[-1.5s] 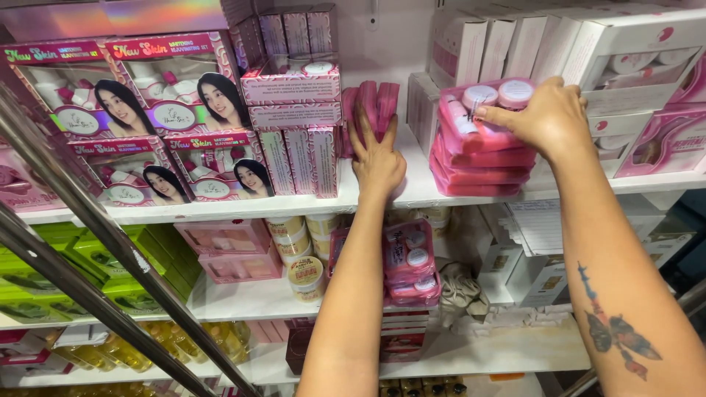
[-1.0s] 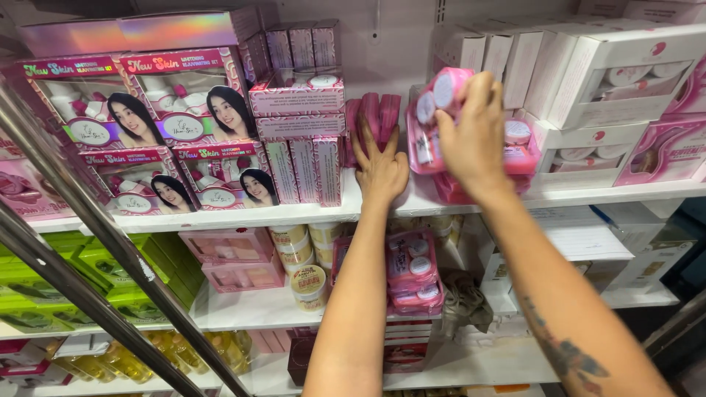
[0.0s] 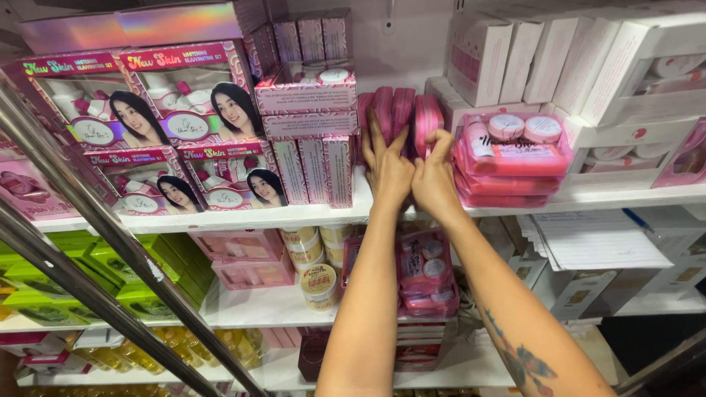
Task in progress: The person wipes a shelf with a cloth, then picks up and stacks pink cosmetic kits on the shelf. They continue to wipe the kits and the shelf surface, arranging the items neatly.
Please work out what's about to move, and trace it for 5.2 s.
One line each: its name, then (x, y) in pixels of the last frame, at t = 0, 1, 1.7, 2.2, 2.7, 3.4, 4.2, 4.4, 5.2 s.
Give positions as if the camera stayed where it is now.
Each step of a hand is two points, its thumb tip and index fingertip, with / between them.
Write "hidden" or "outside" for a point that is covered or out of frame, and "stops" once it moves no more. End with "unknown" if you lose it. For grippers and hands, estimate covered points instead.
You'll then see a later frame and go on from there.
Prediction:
pink zippered cosmetic kit: (428, 124) (422, 109) (418, 112) (417, 107) (414, 106) (410, 105) (423, 108) stops
left hand: (405, 159)/(410, 127) (392, 152)/(379, 137) (390, 149)/(364, 119) (390, 142)/(369, 119) (382, 139)/(378, 132) (376, 129)/(352, 133) (363, 128)/(371, 133) (377, 127)/(386, 139) (496, 164)/(474, 159)
right hand: (420, 159)/(434, 135) (406, 145)/(422, 103) (411, 151)/(402, 112) (399, 160)/(394, 117) (385, 149)/(384, 116) (364, 143)/(360, 107) (387, 144)/(392, 106) (413, 145)/(416, 89) (529, 163)/(554, 178)

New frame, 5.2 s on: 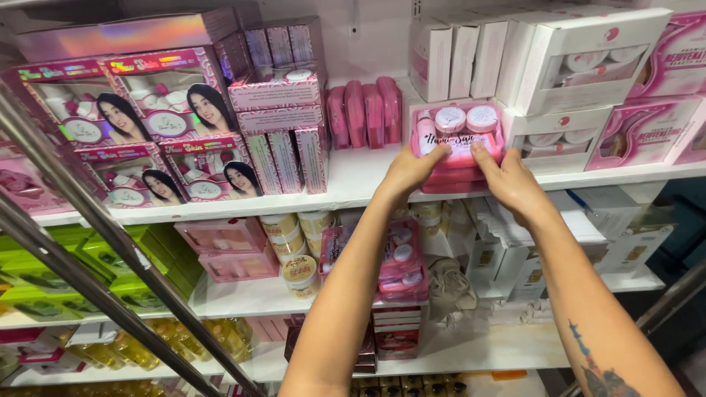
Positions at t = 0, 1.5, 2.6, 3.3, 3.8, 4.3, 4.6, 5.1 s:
bunch of three pink cosmetic kits: (458, 146) (417, 157) (365, 147) (365, 137) (376, 194) stops
beige cloth: (449, 287) (449, 287) (449, 287) (449, 287) (449, 287) (449, 287) (462, 292) (465, 296)
left hand: (447, 148)/(433, 146) (382, 153)/(372, 152) (374, 166)/(325, 148) (398, 174)/(388, 141) (411, 214)/(394, 180) (478, 327)/(470, 297) (474, 339)/(467, 310) (450, 304)/(444, 292)
right hand: (476, 147)/(504, 162) (445, 133)/(440, 141) (377, 188)/(402, 143) (385, 184)/(392, 132) (418, 221)/(428, 195) (459, 313)/(457, 279) (471, 309)/(474, 288) (469, 310)/(458, 296)

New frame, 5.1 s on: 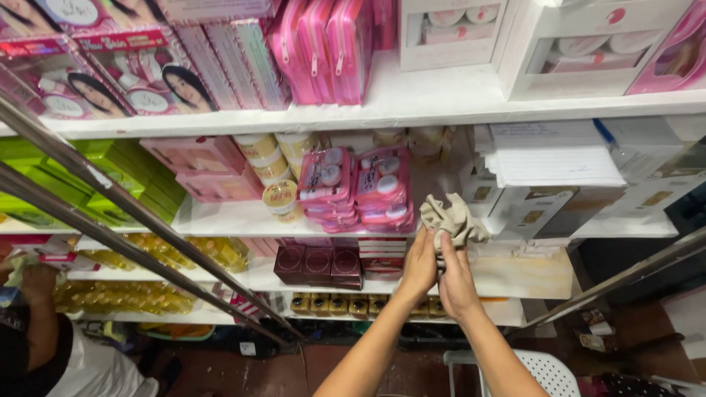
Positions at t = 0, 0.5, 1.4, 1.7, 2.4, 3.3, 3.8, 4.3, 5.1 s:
beige cloth: (450, 223) (432, 237) (397, 253) (391, 248) (430, 244) (507, 243) (488, 295) (476, 310) (438, 241)
pink zippered cosmetic kit: (325, 174) (325, 174) (351, 178) (357, 181) (426, 281) (475, 296) (466, 267) (451, 270) (432, 290)
left hand: (432, 231)/(430, 218) (389, 220)/(383, 200) (339, 195)/(321, 194) (348, 194)/(344, 190) (412, 246)/(435, 247) (446, 266)/(472, 281) (436, 260)/(463, 283) (431, 248)/(439, 246) (427, 258)/(449, 262)
right hand: (451, 237)/(443, 223) (452, 225)/(449, 210) (420, 232)/(426, 215) (414, 233)/(418, 214) (433, 285)/(434, 261) (536, 251)/(511, 242) (502, 256)/(485, 250) (500, 255)/(490, 270) (473, 240)/(451, 235)

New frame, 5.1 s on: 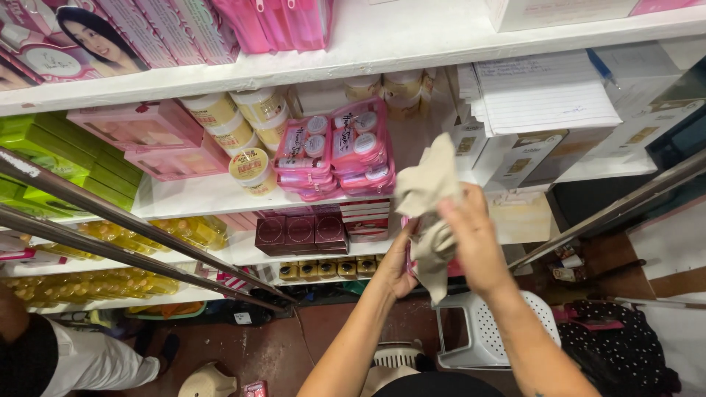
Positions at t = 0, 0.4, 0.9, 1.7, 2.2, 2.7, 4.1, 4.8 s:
beige cloth: (430, 204) (408, 231) (435, 205) (440, 143) (425, 50) (415, 24) (412, 24) (414, 189)
pink zippered cosmetic kit: (419, 251) (447, 234) (427, 235) (357, 49) outside outside outside outside
left hand: (413, 220)/(436, 222) (402, 224)/(424, 223) (398, 212)/(410, 205) (383, 98)/(327, 53) outside (390, 2)/outside (382, 52)/outside (380, 170)/(350, 146)
right hand: (465, 199)/(440, 194) (400, 257)/(409, 231) (440, 216)/(446, 195) (427, 164)/(457, 129) (411, 59)/(412, 10) (395, 25)/outside (395, 44)/outside (398, 139)/(422, 144)

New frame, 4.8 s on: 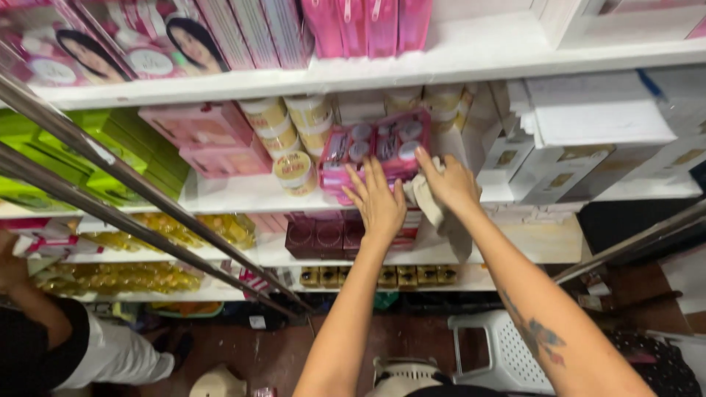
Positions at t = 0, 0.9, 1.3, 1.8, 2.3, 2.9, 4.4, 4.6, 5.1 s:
beige cloth: (432, 202) (439, 223) (521, 277) (558, 266) (490, 250) (485, 246) (519, 265) (529, 236) (577, 101)
pink zippered cosmetic kit: (402, 138) (419, 170) (466, 239) (489, 255) (501, 247) (481, 248) (462, 259) (470, 225) (483, 60)
left hand: (400, 182)/(372, 157) (388, 176)/(379, 161) (398, 185)/(426, 185) (450, 218)/(478, 228) (453, 231)/(482, 233) (452, 232)/(481, 236) (450, 230)/(445, 224) (459, 200)/(427, 167) (439, 87)/(411, 52)
right hand: (419, 153)/(441, 159) (453, 179)/(447, 181) (522, 233)/(503, 224) (560, 228)/(550, 229) (456, 276)/(466, 241) (475, 269)/(481, 242) (491, 260)/(486, 227) (484, 241)/(488, 187) (508, 91)/(557, 40)

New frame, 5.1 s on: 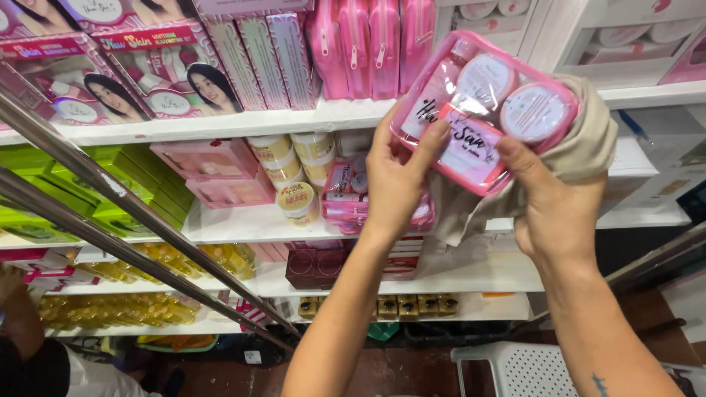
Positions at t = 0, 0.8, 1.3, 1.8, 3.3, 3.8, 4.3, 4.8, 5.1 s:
beige cloth: (568, 149) (526, 103) (508, 188) (426, 199) (419, 242) (475, 260) (601, 345) (624, 298) (561, 281)
pink zippered cosmetic kit: (482, 112) (488, 61) (487, 68) (487, 68) (487, 68) hidden hidden hidden hidden
pink zippered cosmetic kit: (406, 188) (406, 188) (406, 188) (406, 188) (403, 184) (440, 201) (532, 323) (559, 308) (537, 325)
left hand: (441, 132)/(414, 99) (480, 37)/(464, 32) (457, 101)/(447, 74) (379, 208)/(375, 195) (392, 216)/(391, 201) (411, 218)/(381, 187) (501, 284)/(516, 291) (521, 270)/(538, 280) (527, 275)/(542, 282)
right hand: (506, 139)/(547, 95) (487, 105)/(546, 72) (477, 187)/(514, 162) (419, 210)/(431, 191) (419, 195)/(438, 192) (488, 210)/(493, 203) (571, 307)/(565, 294) (601, 265)/(646, 259) (551, 297)/(587, 282)

